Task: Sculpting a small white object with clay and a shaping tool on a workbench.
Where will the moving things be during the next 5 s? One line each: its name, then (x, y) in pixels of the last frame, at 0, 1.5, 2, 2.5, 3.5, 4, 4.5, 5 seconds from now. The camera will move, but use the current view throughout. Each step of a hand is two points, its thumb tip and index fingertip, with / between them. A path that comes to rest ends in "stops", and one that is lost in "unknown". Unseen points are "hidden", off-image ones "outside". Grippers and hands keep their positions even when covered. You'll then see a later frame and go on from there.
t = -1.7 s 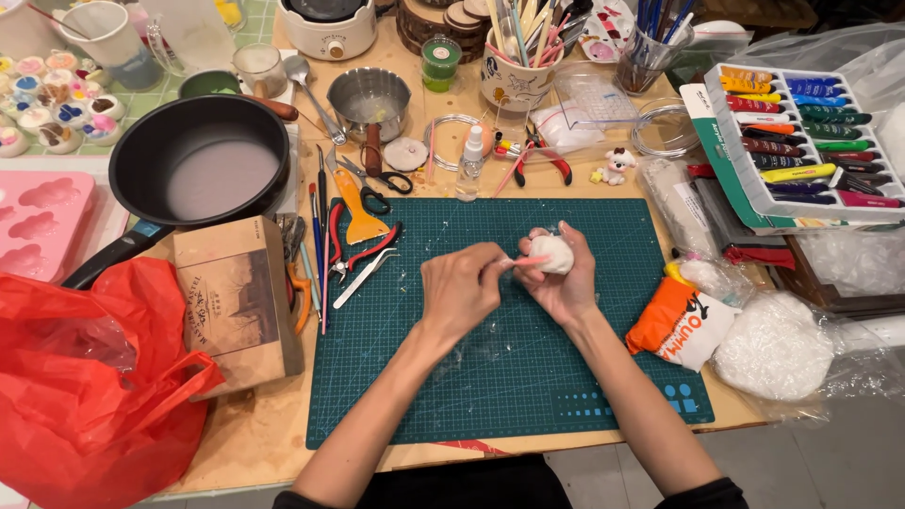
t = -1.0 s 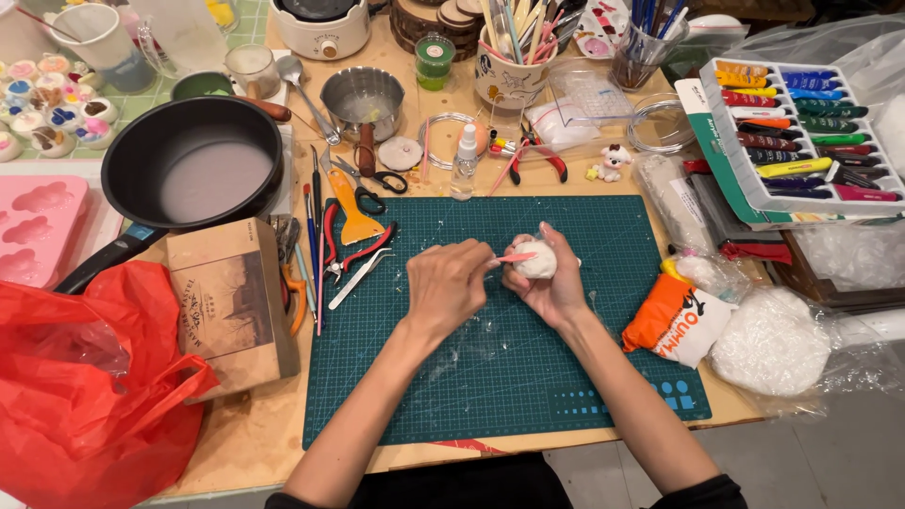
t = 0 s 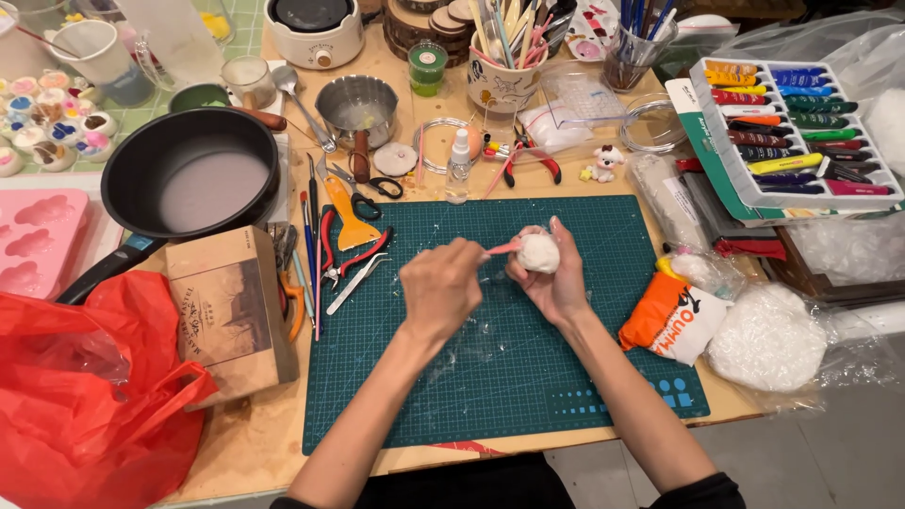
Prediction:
white clay ball: (539, 253) (552, 250) (549, 257) (542, 266) (538, 264) (541, 257) (552, 251) (554, 243)
pink sculpting tool: (489, 252) (501, 252) (502, 259) (486, 252) (489, 268) (496, 260) (499, 266) (502, 270)
left hand: (475, 258)/(478, 259) (490, 253)/(489, 259) (489, 256)/(489, 258) (474, 250)/(475, 252) (479, 265)/(477, 270) (487, 258)/(483, 264) (491, 266)/(489, 272) (496, 268)/(492, 274)
right hand: (558, 221)/(524, 238) (569, 252)/(553, 230) (520, 263)/(539, 228) (516, 277)/(525, 245) (510, 268)/(526, 240) (512, 258)/(536, 231) (512, 269)/(545, 230) (564, 248)/(546, 220)

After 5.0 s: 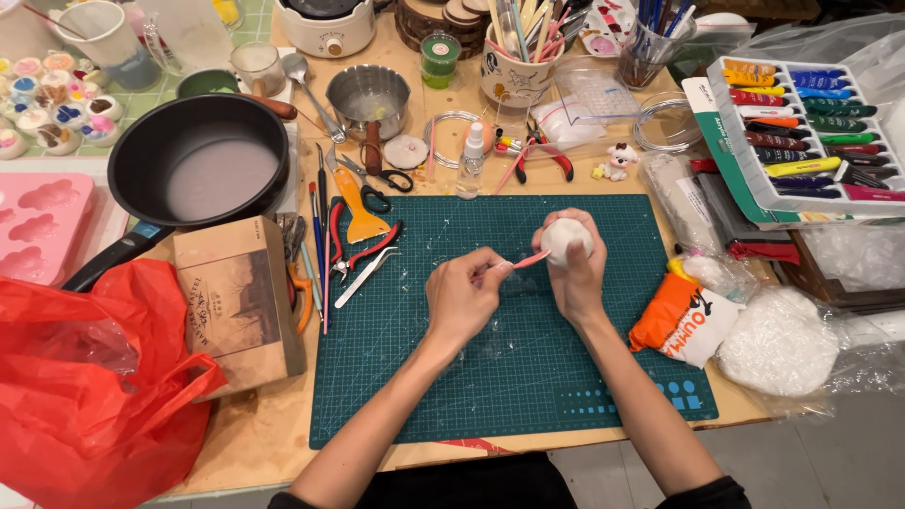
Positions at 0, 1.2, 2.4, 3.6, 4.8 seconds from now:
white clay ball: (567, 240) (535, 244) (536, 247) (546, 252) (561, 256)
pink sculpting tool: (513, 266) (512, 247) (509, 253) (504, 247) (516, 259)
left hand: (507, 264)/(503, 269) (503, 248)/(499, 252) (492, 254)/(491, 257) (490, 246)/(489, 250) (508, 261)/(507, 268)
right hand: (578, 246)/(559, 217) (551, 217)/(518, 237) (550, 222)/(519, 241) (569, 223)/(526, 237) (588, 249)/(556, 208)

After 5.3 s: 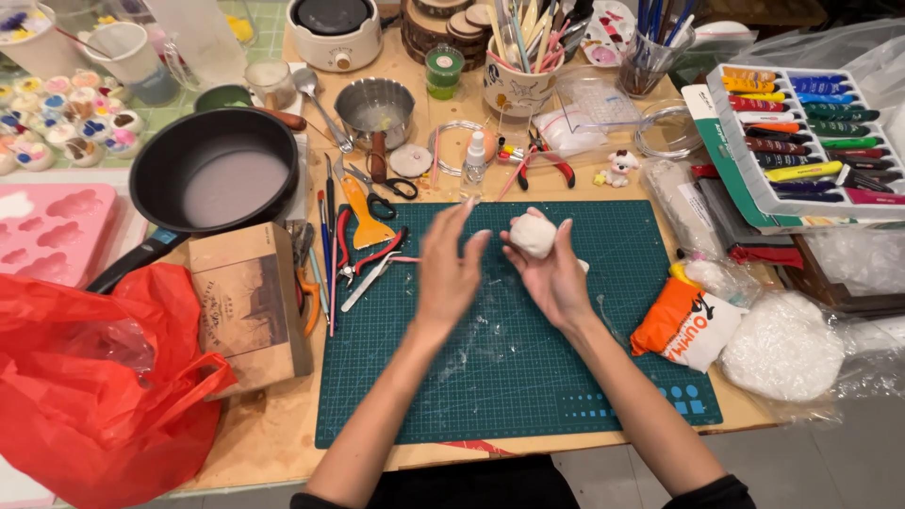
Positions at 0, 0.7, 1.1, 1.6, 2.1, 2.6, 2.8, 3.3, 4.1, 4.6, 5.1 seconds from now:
white clay ball: (533, 235) (517, 248) (511, 249) (521, 247) (530, 237) (560, 256) (564, 249) (540, 261) (549, 258) (542, 272) (543, 271)
left hand: (483, 233)/(470, 199) (498, 212)/(522, 195) (489, 218)/(520, 218) (497, 223)/(524, 210) (500, 229)/(514, 201) (565, 275)/(557, 231) (567, 271)/(554, 231) (499, 222)/(509, 199) (555, 270)/(553, 208) (554, 294)/(549, 210) (541, 281)/(550, 214)
right hand: (571, 222)/(527, 210) (497, 272)/(523, 214) (495, 281)/(527, 207) (555, 239)/(532, 207) (544, 250)/(542, 212) (587, 249)/(567, 236) (594, 245)/(567, 229) (567, 235)/(537, 208) (625, 213)/(531, 203) (621, 219)/(522, 213) (622, 219)/(538, 203)

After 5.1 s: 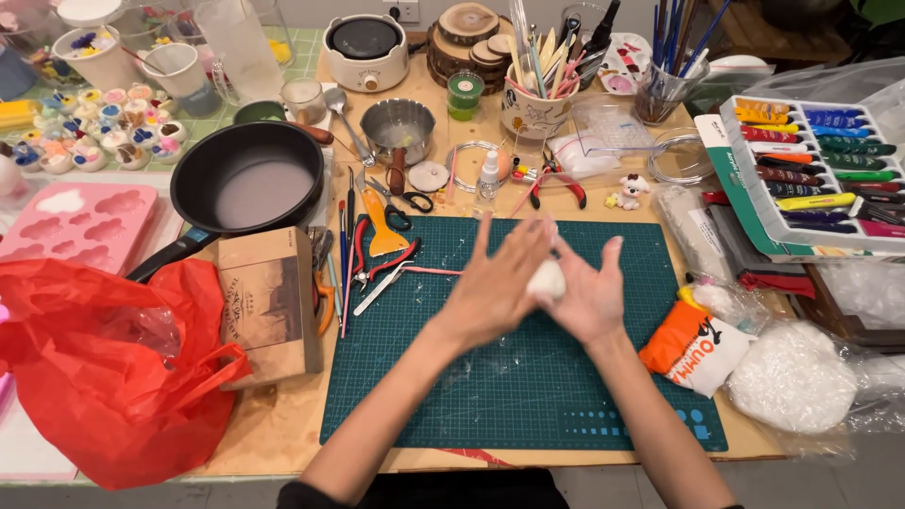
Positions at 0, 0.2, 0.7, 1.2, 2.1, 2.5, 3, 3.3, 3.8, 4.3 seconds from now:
white clay ball: (546, 280) (544, 283) (540, 290) (536, 297) (532, 273) (529, 278) (526, 274) (521, 264) (520, 262) (520, 252)
left hand: (544, 290)/(553, 225) (613, 370)/(637, 283) (606, 326)/(621, 243) (562, 293)/(567, 218) (547, 305)/(539, 242) (540, 308)/(544, 248) (538, 310)/(533, 244) (534, 295)/(526, 228) (534, 277)/(534, 236) (529, 269)/(520, 228)
right hand: (625, 233)/(543, 213) (585, 247)/(515, 232) (572, 247)/(502, 234) (578, 246)/(506, 237) (555, 238)/(512, 249) (545, 244)/(519, 246) (548, 239)/(509, 249) (539, 242)/(511, 249) (540, 242)/(506, 246) (547, 240)/(508, 239)

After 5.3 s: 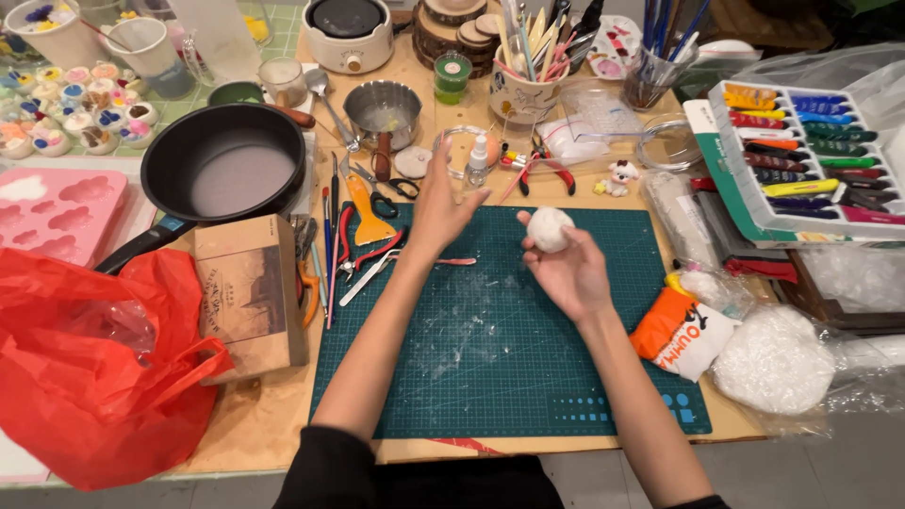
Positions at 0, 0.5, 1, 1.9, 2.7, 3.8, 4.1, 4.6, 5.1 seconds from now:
white clay ball: (549, 229) (550, 227) (540, 235) (536, 244) (524, 247) stops
pink sculpting tool: (437, 262) (437, 262) (437, 262) (437, 262) (485, 260) stops
small clear spray bottle: (477, 165) (484, 211) (505, 246) (437, 207) stops
left hand: (484, 191)/(449, 136) (505, 226)/(483, 166) (508, 261)/(521, 212) (433, 242)/(426, 219) (482, 266)/(482, 260) stops
right hand: (569, 226)/(542, 207) (543, 244)/(542, 206) (524, 254)/(537, 214) (519, 263)/(526, 218) (501, 264)/(519, 227) (501, 265)/(516, 229) stops

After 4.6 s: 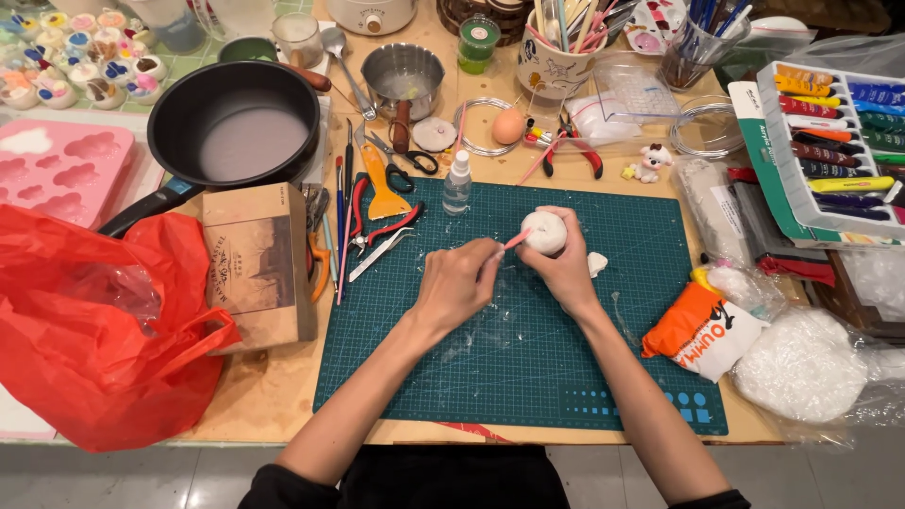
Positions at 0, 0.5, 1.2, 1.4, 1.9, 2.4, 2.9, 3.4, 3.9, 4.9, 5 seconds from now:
left hand: (497, 256)/(497, 253) (498, 250)/(496, 248) (496, 243)/(497, 244) (498, 257)/(499, 254) (497, 253)/(497, 251) (498, 266)/(503, 263) (512, 255)/(511, 255) (501, 263)/(503, 261) (497, 254)/(499, 251) (479, 238)/(485, 238) (493, 242)/(498, 242)
right hand: (521, 249)/(538, 212) (518, 254)/(533, 217) (514, 254)/(530, 217) (525, 248)/(538, 210) (518, 247)/(536, 214) (522, 253)/(538, 216) (516, 253)/(534, 219) (515, 255)/(532, 219) (518, 255)/(531, 220) (528, 262)/(527, 229) (526, 261)/(529, 233)

